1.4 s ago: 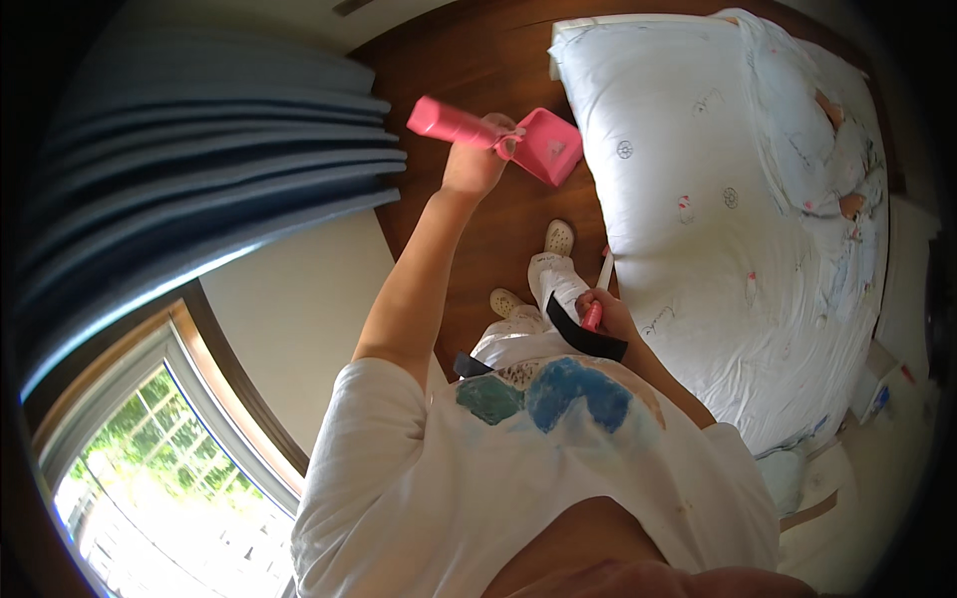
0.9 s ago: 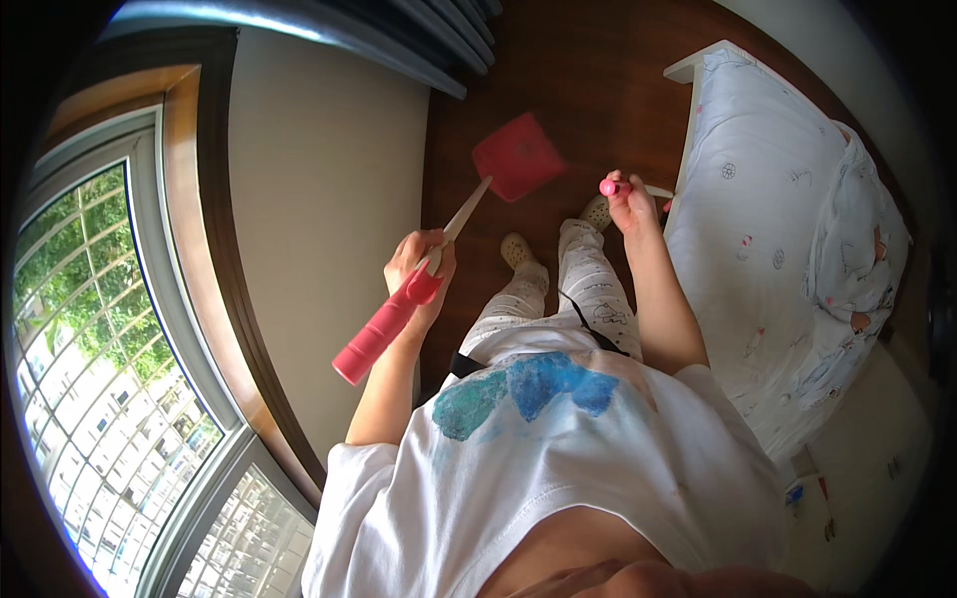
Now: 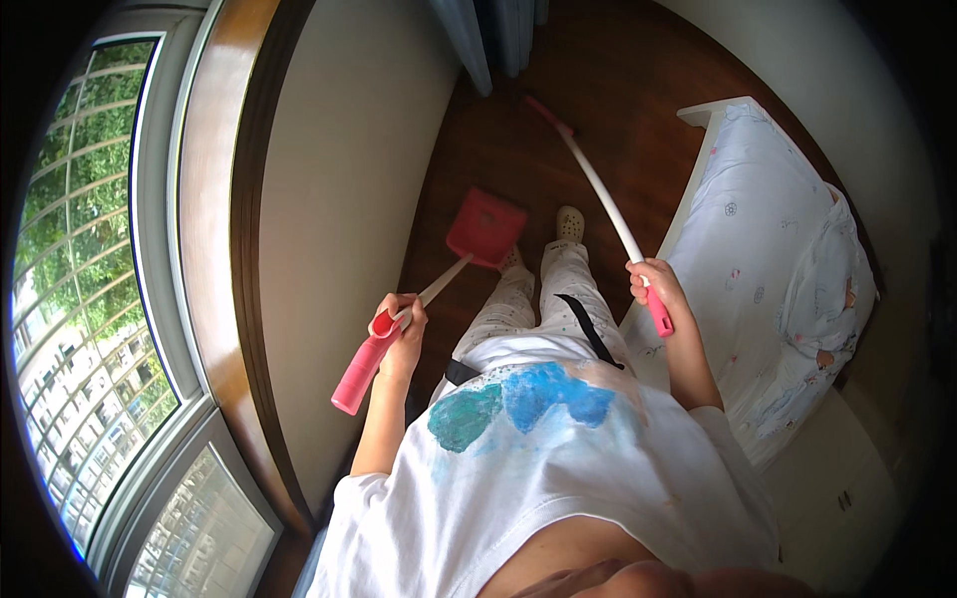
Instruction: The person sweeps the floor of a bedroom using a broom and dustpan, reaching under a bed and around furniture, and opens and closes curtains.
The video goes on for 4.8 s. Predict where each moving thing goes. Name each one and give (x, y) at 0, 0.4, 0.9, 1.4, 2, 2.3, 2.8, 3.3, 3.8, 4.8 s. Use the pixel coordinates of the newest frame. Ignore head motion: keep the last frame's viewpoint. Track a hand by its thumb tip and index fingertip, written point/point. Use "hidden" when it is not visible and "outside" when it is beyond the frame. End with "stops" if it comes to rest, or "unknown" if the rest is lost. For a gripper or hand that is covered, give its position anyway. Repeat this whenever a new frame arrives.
pink long-handled dustpan: (484, 230) (478, 220) (457, 272) (481, 333) (483, 344) (478, 358) (476, 322) (475, 325) (472, 357) (490, 344)
pink broom with white handle: (604, 197) (607, 173) (569, 162) (595, 239) (583, 234) (603, 251) (605, 240) (585, 275) (576, 282) (560, 315)
left hand: (418, 303)/(411, 310) (410, 335)/(409, 338) (439, 394)/(439, 396) (466, 412)/(468, 416) (484, 407)/(483, 405) (476, 403)/(476, 401) (474, 345)/(470, 342) (469, 350)/(466, 349) (466, 404)/(466, 402) (456, 404)/(457, 402)
right hand: (629, 264)/(632, 269) (628, 228)/(629, 219) (615, 203)/(607, 185) (662, 270)/(650, 248) (649, 248)/(633, 231) (683, 286)/(672, 266) (638, 281)/(637, 266) (657, 318)/(650, 297) (627, 305)/(621, 291) (624, 345)/(616, 329)

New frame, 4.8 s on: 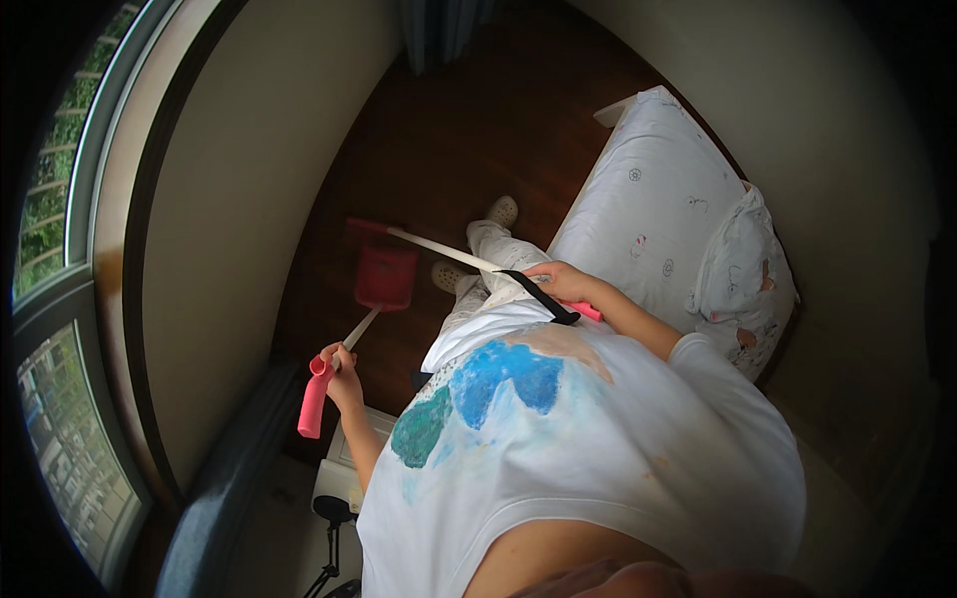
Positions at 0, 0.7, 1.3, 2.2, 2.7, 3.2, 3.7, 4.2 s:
pink long-handled dustpan: (384, 280) (432, 236) (420, 241) (340, 247) (352, 232) (405, 234) (426, 282) (435, 301)
pink broom with white handle: (461, 257) (568, 261) (575, 292) (380, 289) (216, 365) (301, 283) (307, 276) (276, 255)
left hand: (342, 347)/(343, 347) (360, 331)/(355, 324) (337, 318)/(338, 312) (318, 310)/(289, 274) (277, 291)/(275, 292) (264, 269)/(251, 269) (265, 269)/(249, 258) (375, 287)/(369, 272)
right hand: (531, 289)/(522, 277) (588, 318)/(586, 298) (593, 354)/(592, 332) (358, 269)/(368, 304) (188, 341)/(220, 359) (375, 294)/(377, 293) (533, 416)/(530, 416) (500, 477)/(494, 477)

